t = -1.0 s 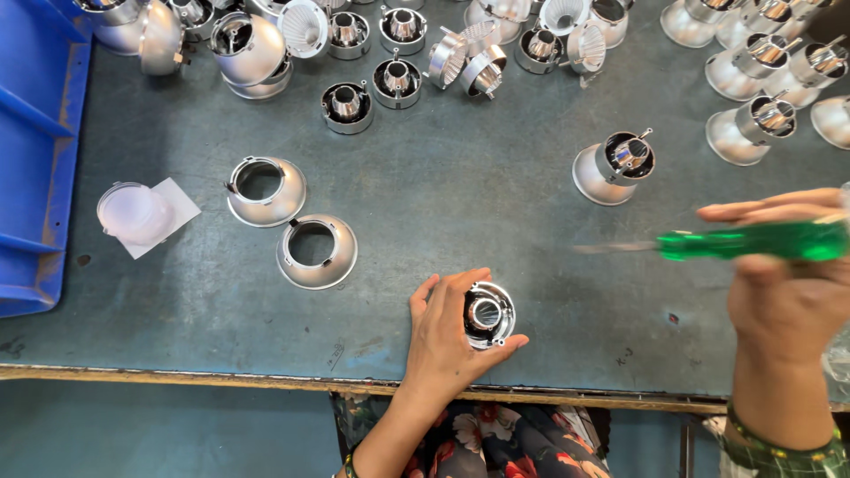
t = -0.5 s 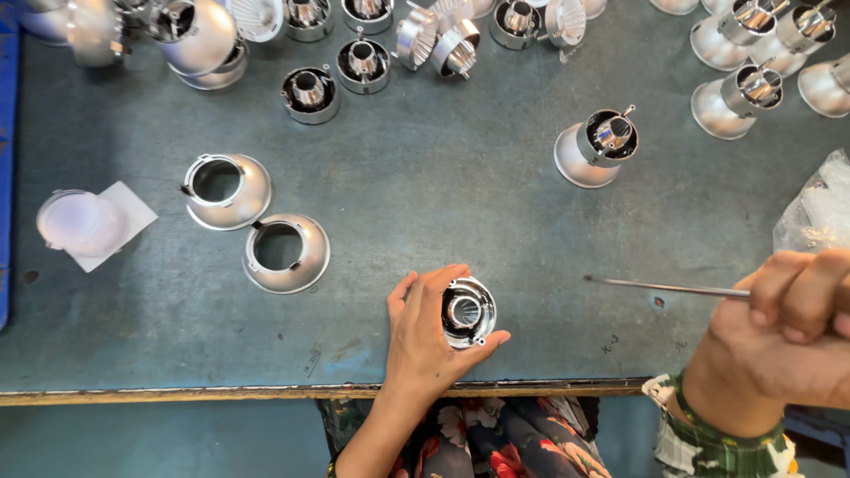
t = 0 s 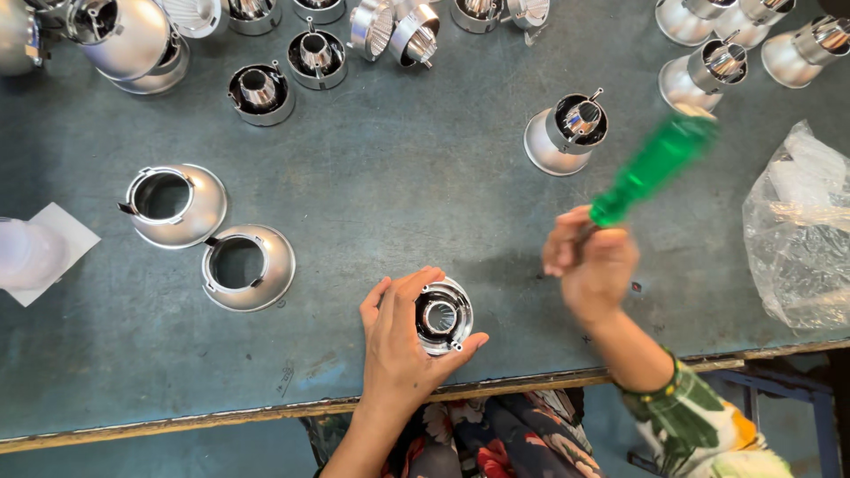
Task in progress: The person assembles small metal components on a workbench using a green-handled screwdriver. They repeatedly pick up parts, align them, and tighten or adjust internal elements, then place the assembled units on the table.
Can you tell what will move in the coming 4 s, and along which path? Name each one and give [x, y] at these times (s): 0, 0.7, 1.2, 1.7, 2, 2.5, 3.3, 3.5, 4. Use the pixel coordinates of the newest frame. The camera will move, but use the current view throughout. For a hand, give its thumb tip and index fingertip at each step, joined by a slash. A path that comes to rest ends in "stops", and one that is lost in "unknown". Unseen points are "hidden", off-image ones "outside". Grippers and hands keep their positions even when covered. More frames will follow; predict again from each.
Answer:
green-handled screwdriver: [614, 207] [536, 330] [509, 306] [535, 326] [516, 309] [617, 313] [490, 285] [460, 245] [454, 238]
silver reflector assembly with chrome insert: [441, 316] [438, 313] [437, 314] [424, 310] [410, 289] [437, 302] [427, 309] [419, 316] [373, 347]
left hand: [484, 339]/[432, 274] [489, 331]/[403, 262] [487, 329]/[403, 261] [439, 349]/[399, 265] [456, 317]/[378, 259] [478, 325]/[416, 269] [465, 328]/[406, 273] [455, 346]/[397, 285] [326, 316]/[346, 300]
right hand: [621, 234]/[574, 216] [567, 365]/[554, 333] [552, 357]/[534, 320] [586, 367]/[563, 330] [562, 355]/[543, 317] [595, 346]/[590, 319] [526, 332]/[509, 289] [509, 308]/[499, 267] [493, 356]/[502, 288]

